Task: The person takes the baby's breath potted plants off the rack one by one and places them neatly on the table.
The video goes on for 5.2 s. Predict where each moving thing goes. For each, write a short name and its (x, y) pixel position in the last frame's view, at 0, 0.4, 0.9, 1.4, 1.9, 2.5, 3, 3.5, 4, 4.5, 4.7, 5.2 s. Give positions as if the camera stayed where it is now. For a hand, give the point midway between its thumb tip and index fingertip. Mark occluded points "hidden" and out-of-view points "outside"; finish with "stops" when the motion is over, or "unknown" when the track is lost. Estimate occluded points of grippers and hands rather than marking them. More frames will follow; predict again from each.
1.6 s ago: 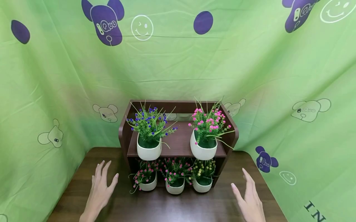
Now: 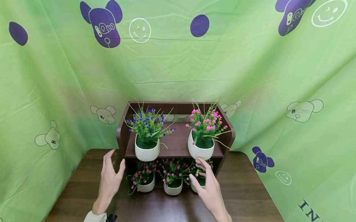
blue-flowered plant in white pot: (147, 138) (147, 138) (147, 138) (147, 138) (147, 138) (147, 138) (147, 137) (148, 138) (153, 141) (159, 145) (162, 147) (169, 152)
right hand: (203, 166) (192, 162) (179, 156) (171, 150) (162, 149) (158, 146) (157, 145) (158, 146) (163, 150) (169, 155) (171, 158) (179, 162)

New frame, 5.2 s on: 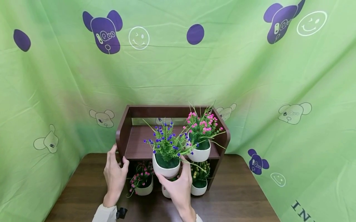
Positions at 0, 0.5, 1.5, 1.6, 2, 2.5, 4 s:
blue-flowered plant in white pot: (167, 154) (174, 160) (194, 172) (195, 174) (203, 180) (212, 185) (233, 195)
right hand: (177, 163) (184, 169) (202, 184) (204, 185) (213, 189) (220, 193) (241, 202)

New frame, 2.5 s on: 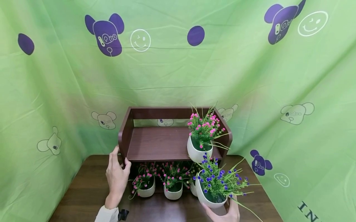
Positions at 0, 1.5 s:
blue-flowered plant in white pot: (215, 187) (236, 197)
right hand: (223, 194) (245, 204)

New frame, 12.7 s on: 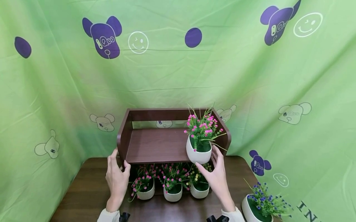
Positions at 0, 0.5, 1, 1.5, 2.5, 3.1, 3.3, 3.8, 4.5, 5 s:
pink-flowered plant in white pot: (200, 140) (201, 140) (201, 140) (201, 140) (206, 145) (213, 149) (214, 152) (221, 159) (232, 170) (237, 179)
right hand: (215, 154) (213, 151) (212, 150) (211, 150) (216, 155) (223, 161) (225, 164) (231, 170) (241, 182) (247, 190)

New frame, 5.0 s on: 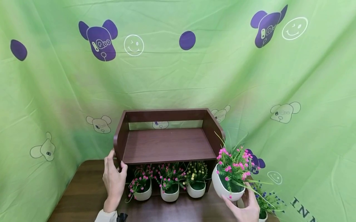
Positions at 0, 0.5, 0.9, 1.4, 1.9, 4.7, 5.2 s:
pink-flowered plant in white pot: (231, 177) (233, 183) (232, 188) (231, 192) (228, 197) hidden hidden
right hand: (242, 188) (244, 194) (243, 198) (241, 201) (241, 208) unknown

